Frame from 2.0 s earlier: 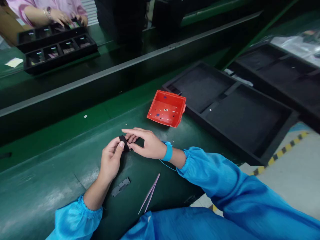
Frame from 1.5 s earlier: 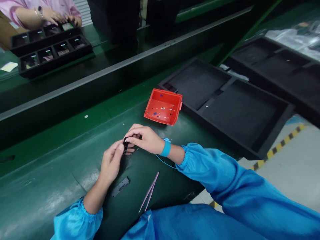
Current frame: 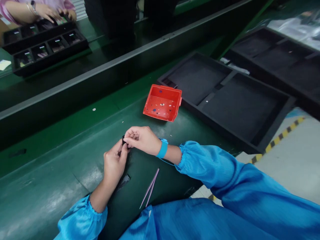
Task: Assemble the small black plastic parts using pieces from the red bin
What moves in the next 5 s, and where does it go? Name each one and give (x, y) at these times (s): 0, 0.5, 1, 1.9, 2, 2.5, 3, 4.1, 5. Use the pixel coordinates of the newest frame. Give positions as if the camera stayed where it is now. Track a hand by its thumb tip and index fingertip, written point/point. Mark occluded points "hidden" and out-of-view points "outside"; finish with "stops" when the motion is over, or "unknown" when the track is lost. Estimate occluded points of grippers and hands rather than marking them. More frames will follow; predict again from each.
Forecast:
small black plastic part: (123, 140) (123, 140) (124, 140) (124, 139) (124, 139) (126, 139) (125, 139) (138, 171) (145, 175)
small black plastic part: (18, 153) (18, 153) (18, 153) (18, 153) (18, 153) (18, 153) (18, 153) (18, 153) (113, 131)
left hand: (126, 145)/(129, 140) (126, 145)/(128, 138) (125, 146)/(125, 138) (127, 143)/(129, 138) (127, 142)/(129, 138) (129, 144)/(131, 138) (128, 142)/(129, 138) (78, 136)/(84, 128) (114, 132)/(107, 128)
right hand: (125, 141)/(126, 140) (124, 141)/(125, 140) (126, 143)/(127, 141) (124, 140)/(124, 139) (123, 140)/(124, 138) (125, 142)/(127, 140) (124, 139)/(124, 138) (144, 168)/(143, 172) (129, 131)/(124, 126)

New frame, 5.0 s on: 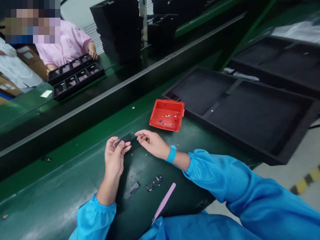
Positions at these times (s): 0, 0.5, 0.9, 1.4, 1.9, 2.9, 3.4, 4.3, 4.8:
small black plastic part: (123, 140) (137, 143) (136, 145) (133, 147) (134, 143) stops
left hand: (125, 141)/(120, 138) (135, 145)/(137, 145) (138, 147)/(139, 149) (135, 147)/(138, 151) (133, 146)/(135, 148) (140, 148)/(141, 147) stops
right hand: (138, 140)/(133, 136) (138, 139)/(137, 139) (138, 143)/(133, 143) (138, 145)/(133, 143) (137, 149)/(132, 135) (136, 144)/(137, 143) (140, 148)/(138, 148) (135, 145)/(135, 143) (140, 147)/(139, 148)

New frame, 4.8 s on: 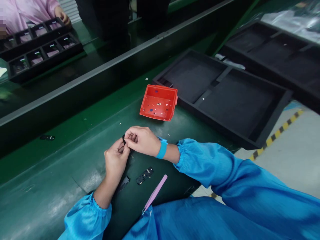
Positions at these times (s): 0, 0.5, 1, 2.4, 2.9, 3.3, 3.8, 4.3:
right hand: (129, 141)/(127, 141) (125, 139)/(126, 140) (126, 139)/(126, 141) (124, 140)/(126, 139) (125, 140)/(127, 140) (125, 140)/(127, 140) (125, 140)/(128, 140) (130, 134)/(127, 126)

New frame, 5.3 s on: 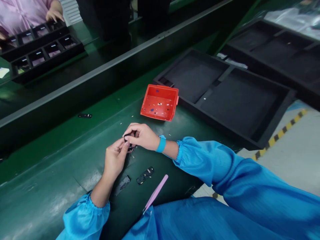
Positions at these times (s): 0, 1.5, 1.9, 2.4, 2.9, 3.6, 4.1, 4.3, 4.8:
small black plastic part: (128, 139) (129, 138) (137, 132) (143, 179) (145, 175) stops
small black plastic part: (85, 115) (85, 115) (85, 115) (94, 125) (104, 136) (122, 138) (123, 141) (122, 141) (125, 142)
left hand: (130, 142)/(131, 137) (129, 142)/(129, 139) (115, 122)/(120, 120) (98, 102)/(98, 102) (104, 136)/(104, 140) (124, 141)/(121, 137) (125, 143)/(124, 138) (123, 143)/(122, 137) (125, 142)/(128, 137)
right hand: (125, 138)/(125, 138) (126, 140)/(124, 134) (140, 137)/(138, 137) (154, 179)/(145, 186) (119, 138)/(119, 140) (125, 136)/(123, 134) (127, 136)/(121, 136) (128, 136)/(120, 137) (124, 135)/(121, 135)

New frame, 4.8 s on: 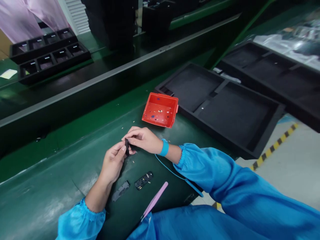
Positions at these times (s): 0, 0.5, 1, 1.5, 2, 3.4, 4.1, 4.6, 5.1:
small black plastic part: (127, 146) (125, 148) (126, 143) (125, 144) (125, 144) (126, 143) (123, 145) (137, 159) (141, 186)
left hand: (127, 146)/(130, 142) (127, 145)/(130, 149) (131, 147)/(132, 144) (129, 149)/(130, 143) (129, 149)/(132, 143) (129, 146)/(132, 141) (124, 144)/(123, 144) (88, 121)/(85, 119) (75, 122)/(78, 121)
right hand: (127, 139)/(124, 139) (126, 145)/(127, 144) (124, 144)/(127, 143) (129, 147)/(128, 148) (128, 146)/(128, 146) (124, 143)/(124, 142) (125, 152)/(127, 146) (145, 160)/(140, 162) (149, 185)/(145, 187)

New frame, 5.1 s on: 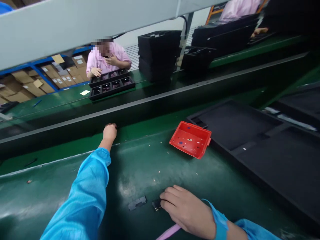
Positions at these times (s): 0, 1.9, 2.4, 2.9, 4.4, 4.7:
small black plastic part: (158, 203) hidden hidden (164, 202) stops
small black plastic part: (113, 125) (112, 164) stops
small black plastic part: hidden (105, 132) (100, 171) (117, 169) (148, 164) (149, 160)
left hand: (114, 129)/(116, 128) (106, 134)/(105, 136) (100, 168)/(99, 174) (119, 166)/(116, 170) (149, 157)/(153, 164) (153, 163)/(154, 161)

